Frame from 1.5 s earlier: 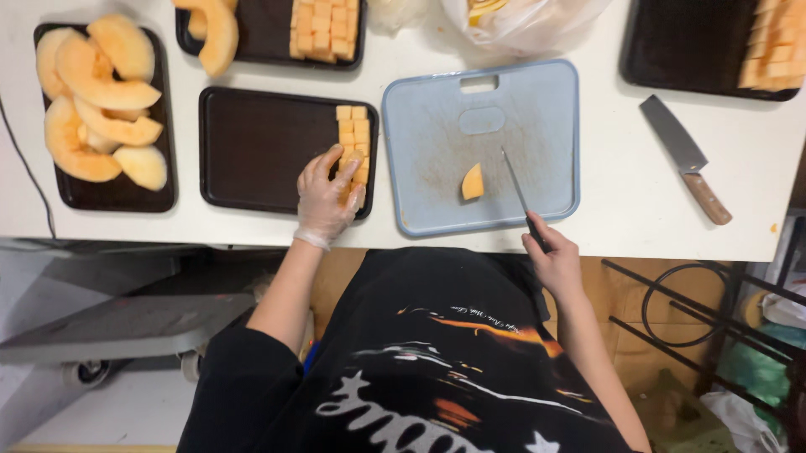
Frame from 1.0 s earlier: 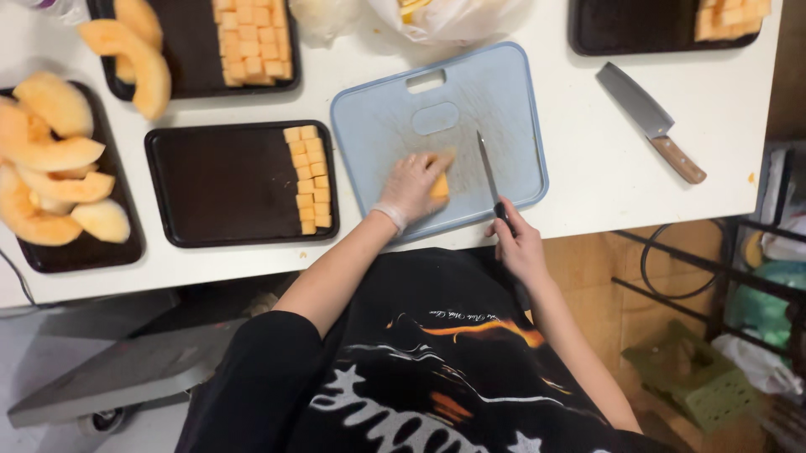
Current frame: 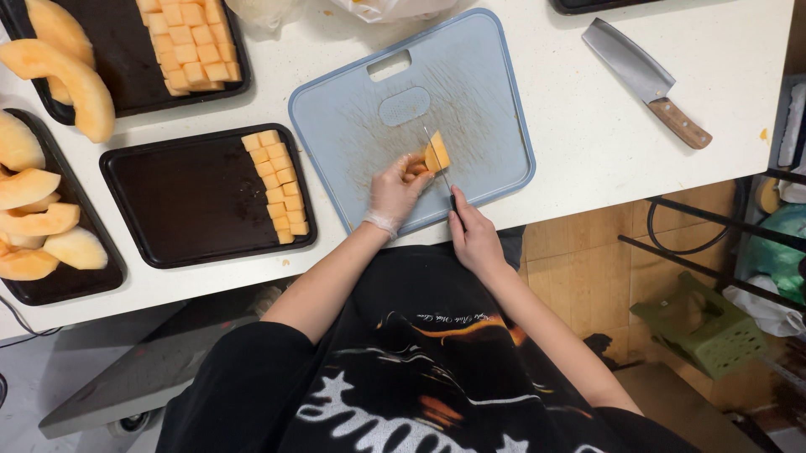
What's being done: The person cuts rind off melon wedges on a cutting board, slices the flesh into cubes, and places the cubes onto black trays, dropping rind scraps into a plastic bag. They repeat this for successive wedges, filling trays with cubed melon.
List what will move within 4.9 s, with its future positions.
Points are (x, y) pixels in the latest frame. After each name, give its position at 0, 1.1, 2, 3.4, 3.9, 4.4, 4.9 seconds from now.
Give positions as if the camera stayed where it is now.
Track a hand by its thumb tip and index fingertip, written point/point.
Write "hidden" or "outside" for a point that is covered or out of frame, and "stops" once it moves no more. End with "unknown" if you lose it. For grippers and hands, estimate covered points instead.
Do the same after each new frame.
black-handled knife: (447, 185) (471, 225) (479, 190) (487, 204) (504, 191) (503, 166) (502, 175)
small melon chunk: (436, 152) (434, 142) (445, 133) (449, 114) stops
narrow melon offcut: hidden (412, 138) hidden (428, 127) stops
small melon cube: hidden hidden hidden (469, 164) (368, 174) (331, 218) (323, 226)
left hand: (430, 176)/(422, 157) (413, 155)/(407, 133) (436, 152)/(436, 123) (456, 182)/(471, 162) (378, 177)/(373, 155) (350, 212)/(330, 204) (341, 212)/(333, 216)
right hand: (450, 215)/(454, 186) (481, 254)/(482, 230) (476, 219)/(483, 194) (498, 235)/(495, 207) (516, 225)/(513, 197) (518, 198)/(512, 168) (516, 209)/(512, 178)

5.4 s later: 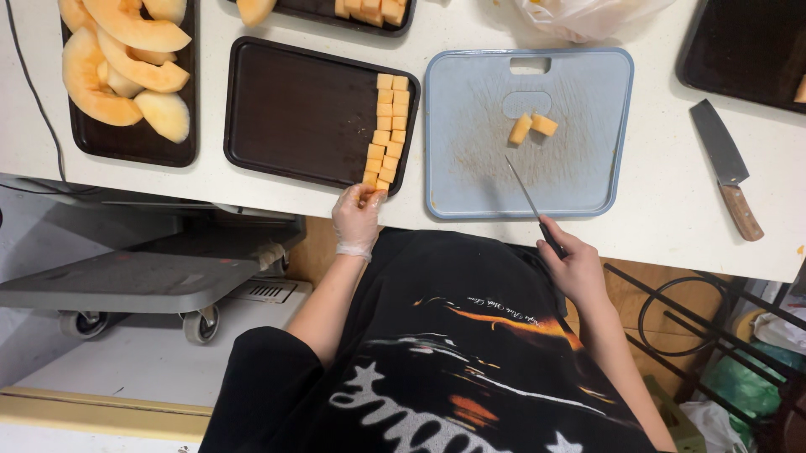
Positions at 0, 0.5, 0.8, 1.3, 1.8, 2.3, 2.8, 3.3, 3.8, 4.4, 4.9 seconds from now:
black-handled knife: (534, 210) (531, 208) (531, 205) (530, 203) (542, 208) (540, 208) (532, 190) (508, 190) (509, 192) (500, 226) (552, 220)
small melon chunk: (544, 125) (544, 125) (544, 125) (544, 125) (544, 125) (544, 125) (544, 125) (529, 135) (519, 142) (512, 144) (517, 123)
small melon cube: (370, 191) (369, 190) hidden hidden hidden hidden (354, 176) stops
left hand: (383, 192)/(373, 190) (383, 193)/(373, 190) (404, 183)/(384, 141) (427, 146)/(401, 95) (403, 125)/(368, 74) (398, 130)/(373, 81) (494, 153)/(508, 121) (493, 165)/(495, 140) (496, 160)/(498, 141) (490, 150)/(499, 125) (508, 136)/(529, 112)
right hand: (539, 243)/(544, 216) (537, 241)/(542, 214) (538, 239)/(542, 211) (536, 237)/(540, 210) (539, 237)/(547, 211) (539, 236)/(547, 212) (520, 216)/(531, 197) (501, 216)/(514, 195) (502, 217)/(514, 197) (498, 261)/(507, 244) (541, 248)/(550, 232)

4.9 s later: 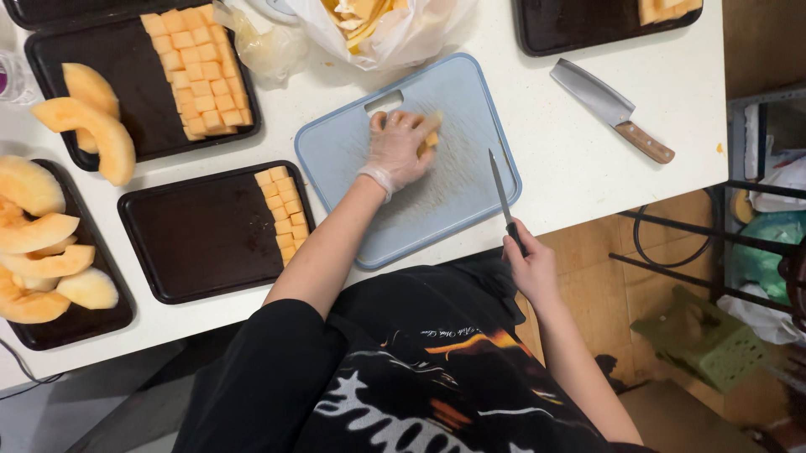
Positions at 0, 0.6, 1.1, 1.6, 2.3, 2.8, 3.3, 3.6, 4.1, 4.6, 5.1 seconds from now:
black-handled knife: (505, 208) (497, 192) (479, 184) (494, 186) (488, 193) (518, 195) (499, 156) (455, 139) (413, 146) (469, 169) (505, 199)
small melon chunk: (431, 138) (281, 184) (267, 171) (262, 173) (253, 176) stops
curved melon wedge: (101, 127) (101, 127) (101, 127) (101, 127) (101, 127) (101, 127) (101, 127) (101, 127) (101, 127) (63, 102) (59, 132)
left hand: (429, 151)/(438, 122) (297, 164)/(279, 152) (272, 170)/(270, 176) (306, 169)/(297, 155) (414, 160)/(414, 148) outside (377, 157)/(376, 146) (379, 182)/(374, 169) (289, 212)/(272, 200) (179, 111)/(89, 74) (88, 118)/(46, 96)
right hand: (506, 239)/(509, 218) (503, 221)/(504, 201) (488, 214)/(488, 193) (497, 213)/(499, 192) (487, 220)/(490, 201) (513, 224)/(518, 205) (501, 189)/(502, 169) (468, 171)/(460, 154) (429, 171)/(420, 165) (474, 205)/(472, 185) (502, 232)/(507, 211)

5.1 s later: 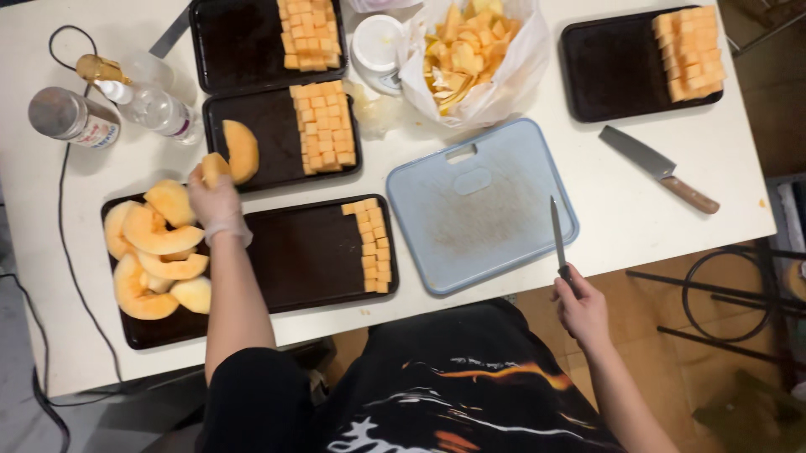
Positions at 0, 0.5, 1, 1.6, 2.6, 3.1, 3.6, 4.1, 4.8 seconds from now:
black-handled knife: (559, 249) (560, 227) (528, 239) (523, 250) (527, 265) (528, 253) (490, 241) (495, 240) (497, 241)
curved melon wedge: (214, 167) (496, 208) (514, 208) (512, 211) (507, 211) (482, 200) (487, 201) stops
left hand: (228, 161)/(203, 144) (475, 205)/(481, 208) (497, 227)/(487, 201) (497, 231)/(485, 210) (495, 228)/(482, 206) (468, 227)/(453, 215) (473, 249)/(464, 229) (481, 249)/(467, 225) (485, 249)/(470, 219)
right hand: (558, 280)/(561, 261) (563, 252)/(556, 234) (535, 273)/(536, 245) (527, 283)/(530, 254) (532, 295)/(533, 268) (541, 286)/(539, 257) (496, 278)/(499, 244) (501, 277)/(505, 244) (501, 278)/(505, 244)

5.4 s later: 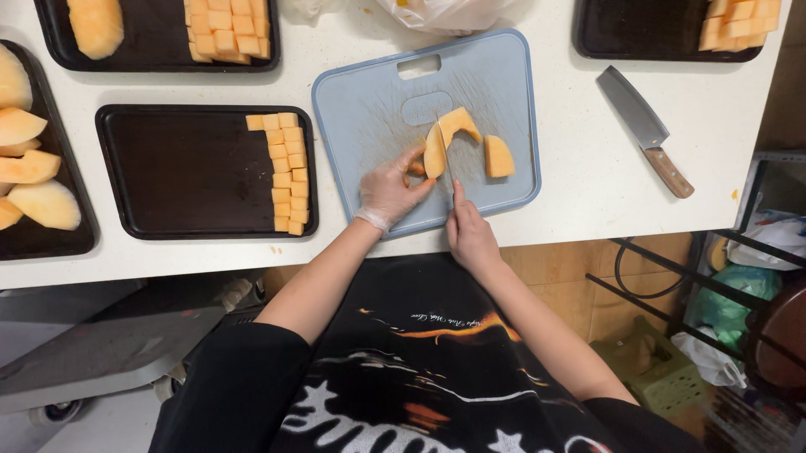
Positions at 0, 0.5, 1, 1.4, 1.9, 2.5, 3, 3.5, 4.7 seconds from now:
black-handled knife: (448, 174) (448, 178) (447, 178) (459, 204) (507, 197) (464, 151) (456, 162) (458, 165) (510, 229)
curved melon wedge: (448, 126) (449, 128) (448, 127) (448, 121) (451, 117) (456, 123) (447, 135) (448, 136) (424, 109)
thin melon scraps: hidden hidden hidden hidden hidden hidden (465, 148) (465, 148) (464, 174)
left hand: (431, 183)/(422, 147) (431, 185)/(424, 149) (430, 185)/(425, 148) (417, 165)/(406, 134) (448, 128)/(450, 81) (445, 153)/(450, 101) (445, 159)/(437, 116) (446, 159)/(438, 119) (451, 177)/(451, 167)
right hand: (451, 218)/(459, 180) (450, 219)/(457, 183) (450, 215)/(456, 180) (469, 244)/(468, 210) (512, 231)/(514, 195) (461, 199)/(475, 160) (452, 205)/(464, 167) (453, 206)/(466, 167) (532, 265)/(524, 228)

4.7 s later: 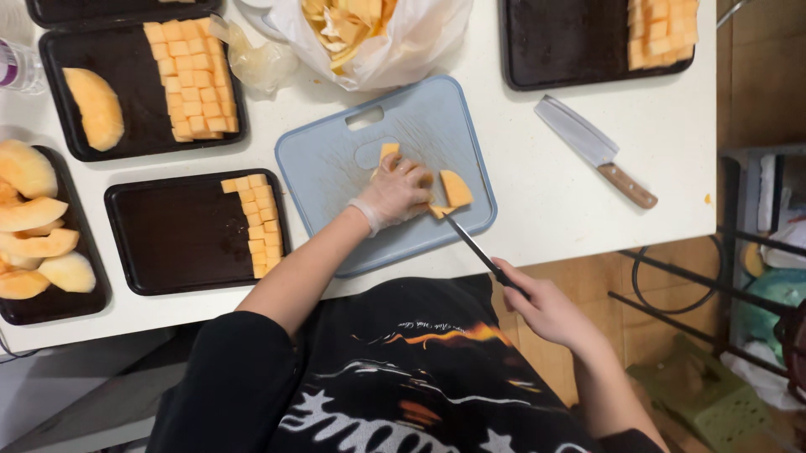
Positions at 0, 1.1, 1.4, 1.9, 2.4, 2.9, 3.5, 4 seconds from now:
black-handled knife: (482, 257) (499, 217) (481, 211) (475, 212) (460, 207) (440, 197) (438, 197) (458, 236)
curved melon wedge: (390, 152) (394, 160) (419, 167) (428, 177) (426, 176) (428, 177) (426, 178) (413, 175)
left hand: (424, 211)/(423, 202) (396, 147)/(383, 115) (415, 180)/(416, 147) (431, 185)/(430, 163) (420, 200)/(414, 198) (428, 202)/(420, 158) (427, 198)/(420, 158) (421, 192)/(399, 158)
right hand: (508, 291)/(496, 254) (510, 252)/(503, 219) (493, 244)/(488, 211) (483, 247)/(481, 215) (464, 246)/(469, 214) (441, 239)/(449, 204) (438, 236)/(446, 202) (470, 273)/(469, 239)

